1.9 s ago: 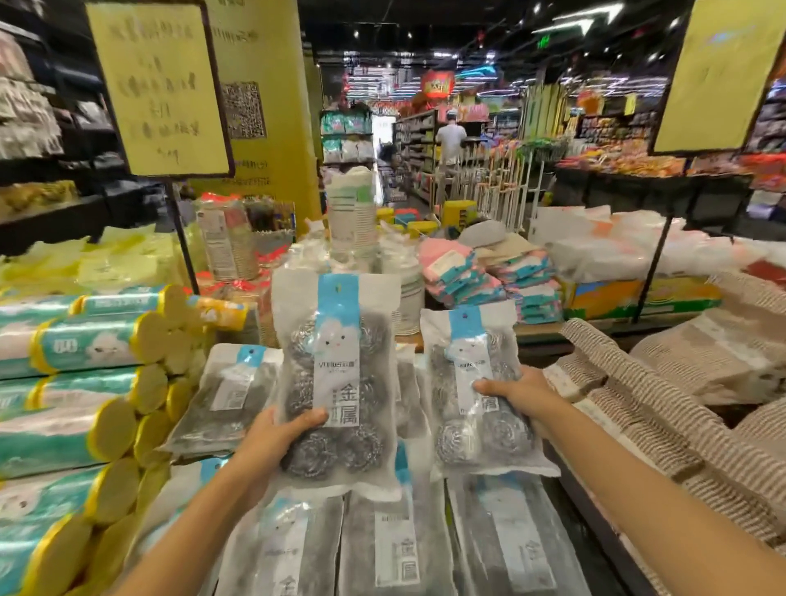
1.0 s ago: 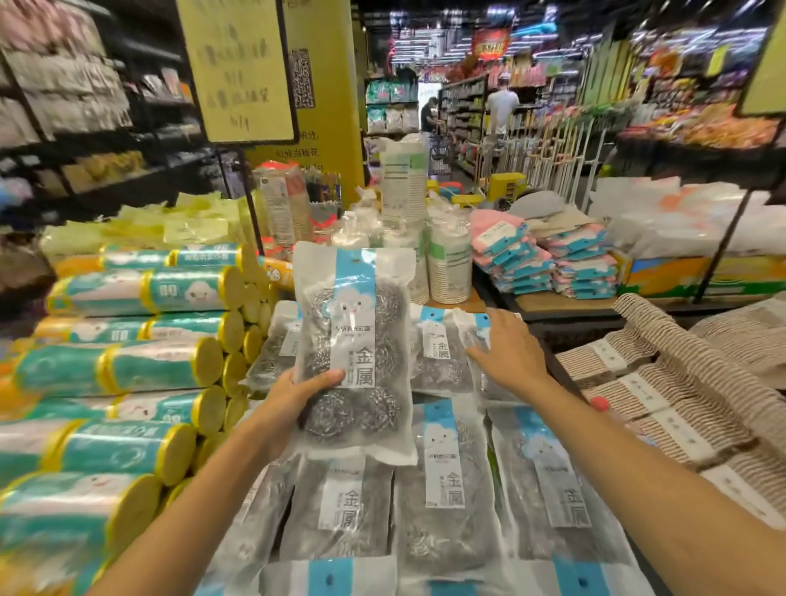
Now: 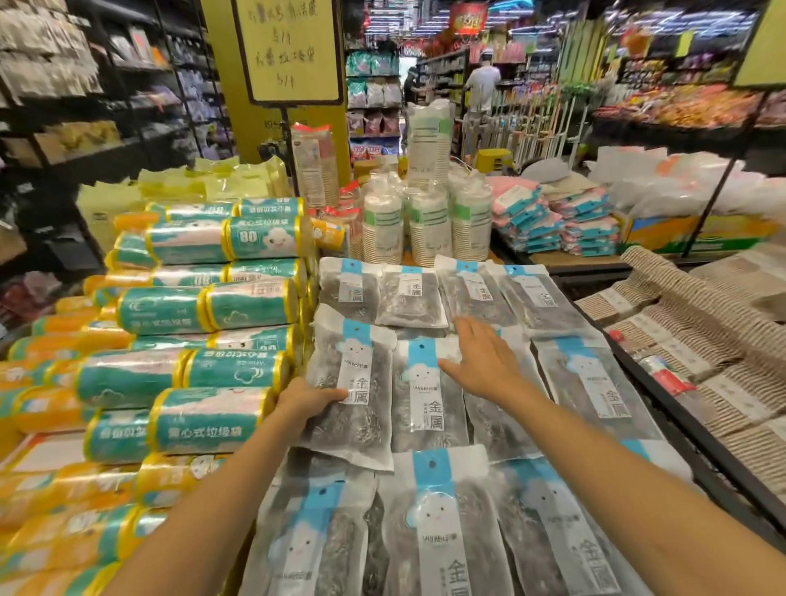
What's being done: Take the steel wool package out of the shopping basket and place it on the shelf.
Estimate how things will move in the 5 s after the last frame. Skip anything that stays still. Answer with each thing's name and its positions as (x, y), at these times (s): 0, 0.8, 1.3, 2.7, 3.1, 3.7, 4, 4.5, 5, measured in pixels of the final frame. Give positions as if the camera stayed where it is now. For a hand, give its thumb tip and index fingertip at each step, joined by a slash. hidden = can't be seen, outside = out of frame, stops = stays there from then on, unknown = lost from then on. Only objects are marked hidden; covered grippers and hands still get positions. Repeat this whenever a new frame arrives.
left hand: (348, 392)/(320, 395) (343, 456)/(297, 384) unknown
right hand: (438, 355)/(456, 312) (416, 427)/(418, 355) outside unknown

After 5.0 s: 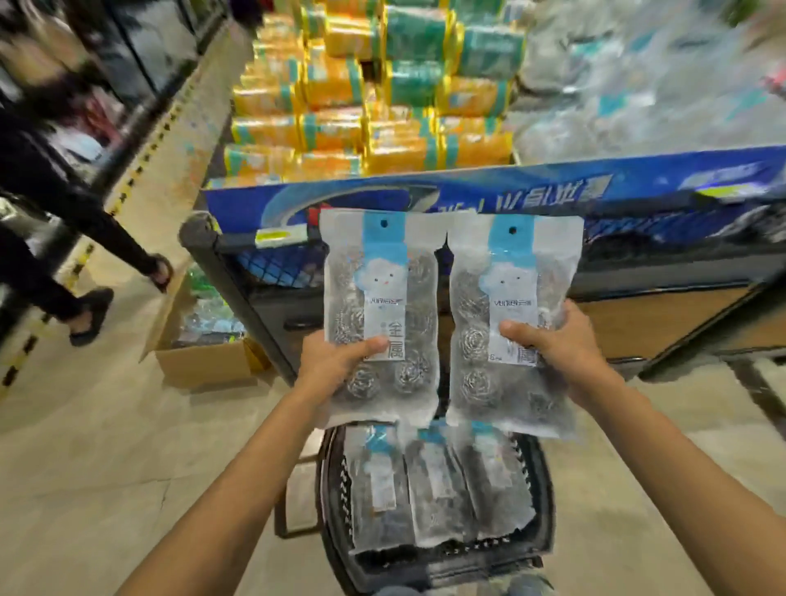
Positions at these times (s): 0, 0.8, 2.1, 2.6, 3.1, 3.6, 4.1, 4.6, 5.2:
steel wool package: (382, 317) outside outside (614, 49) (611, 55) stops
steel wool package: (511, 322) outside outside (674, 56) stops
left hand: (388, 344)/(371, 331) outside (653, 4)/(629, 9) (621, 50)/(585, 55) (634, 27)/outside (640, 16)/outside (658, 163)/(604, 141) outside outside
right hand: (499, 329)/(522, 303) outside outside (666, 52)/(668, 56) (684, 21)/(706, 1) (659, 3)/outside (642, 158)/(603, 115) outside/(728, 403) outside

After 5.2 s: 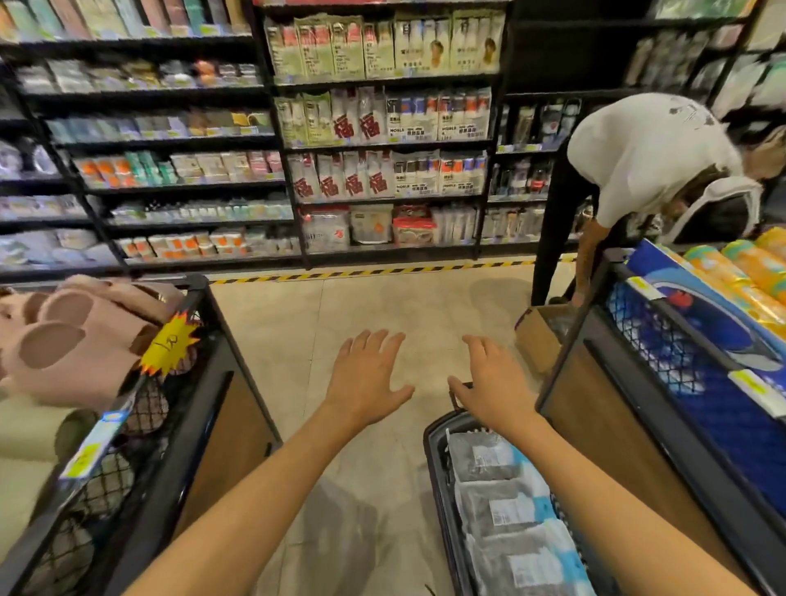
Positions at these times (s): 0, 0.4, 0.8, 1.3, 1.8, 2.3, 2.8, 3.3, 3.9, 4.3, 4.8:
steel wool package: (489, 456) (489, 456) (489, 456) (489, 456) (489, 456) (492, 452) (524, 414) (649, 354) outside hidden hidden
steel wool package: (531, 566) (531, 566) (531, 566) (531, 566) (531, 566) (528, 551) (570, 509) (714, 460) hidden hidden hidden
left hand: (417, 378)/(403, 323) (504, 333)/(505, 297) (599, 383)/(623, 353) (568, 427)/(587, 409) (490, 453)/(494, 430) (485, 458)/(481, 450) (515, 417)/(516, 413) (623, 353)/(636, 350) outside unknown
right hand: (447, 373)/(464, 334) (524, 342)/(549, 324) (618, 405)/(662, 406) (591, 489)/(623, 514) (517, 555)/outside (513, 537)/(525, 564) (562, 503)/(579, 531) (682, 452)/(735, 490) unknown

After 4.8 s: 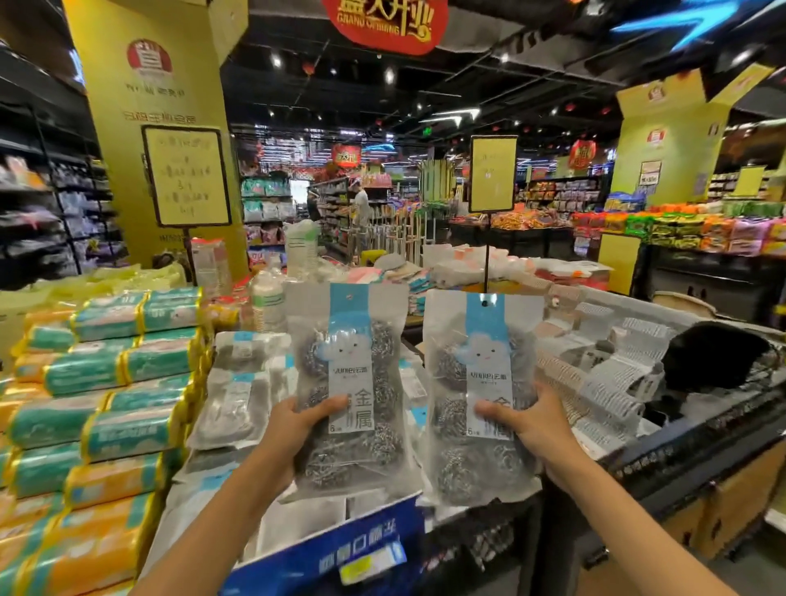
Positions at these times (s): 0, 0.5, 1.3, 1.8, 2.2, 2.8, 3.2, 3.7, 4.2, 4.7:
steel wool package: (350, 388) (348, 351) (342, 347) (328, 349) (265, 409) (204, 489) stops
steel wool package: (483, 396) (431, 349) (407, 371) stops
left hand: (347, 400)/(343, 397) (350, 358)/(341, 361) (347, 351)/(340, 352) (335, 349)/(324, 355) (276, 404)/(258, 410) (207, 484)/(202, 499) (202, 489)/(160, 494) (185, 490)/(148, 463) unknown
right hand: (474, 411)/(491, 384) (423, 356)/(438, 348) (402, 372)/(409, 371) (389, 352)/(401, 332) (346, 374)/(352, 348) (302, 412)/(312, 380) (289, 425)/(300, 392) (249, 447)/(252, 407) outside unknown

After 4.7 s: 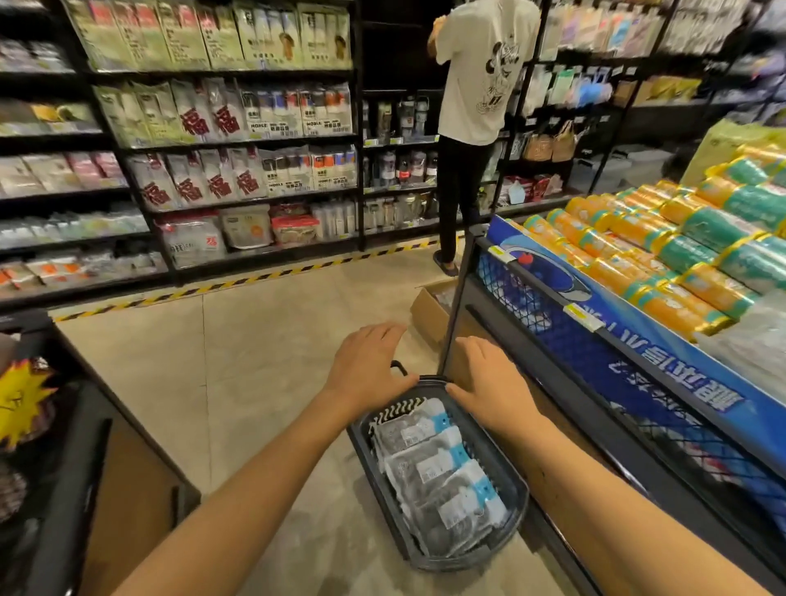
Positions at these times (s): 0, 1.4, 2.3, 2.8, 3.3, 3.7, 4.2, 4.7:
steel wool package: (427, 467) (427, 467) (425, 462) (459, 400) (529, 324) (676, 328) outside outside
steel wool package: (457, 510) (457, 510) (445, 513) (490, 468) (593, 392) outside outside outside
left hand: (422, 367)/(407, 313) (438, 436)/(449, 410) (420, 467)/(407, 450) (451, 400)/(450, 405) (504, 319)/(517, 324) (636, 325)/(656, 329) outside outside
right hand: (443, 380)/(456, 333) (449, 469)/(480, 466) (434, 500)/(450, 526) (472, 460)/(492, 479) (561, 390)/(603, 403) (759, 456)/outside outside outside

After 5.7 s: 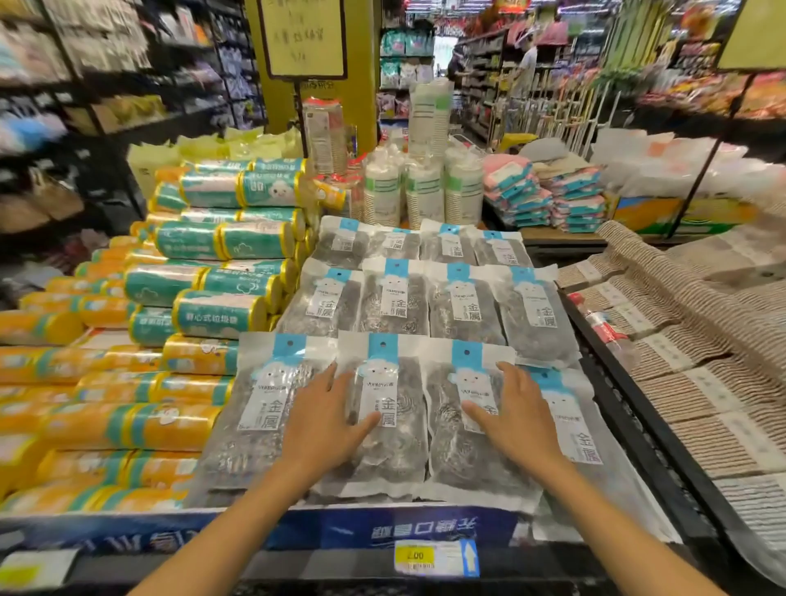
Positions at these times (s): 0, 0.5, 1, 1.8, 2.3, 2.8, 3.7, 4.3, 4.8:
left hand: (385, 407)/(354, 358) (207, 575)/(132, 508) unknown
right hand: (461, 398)/(499, 359) (283, 507)/(291, 434) outside unknown

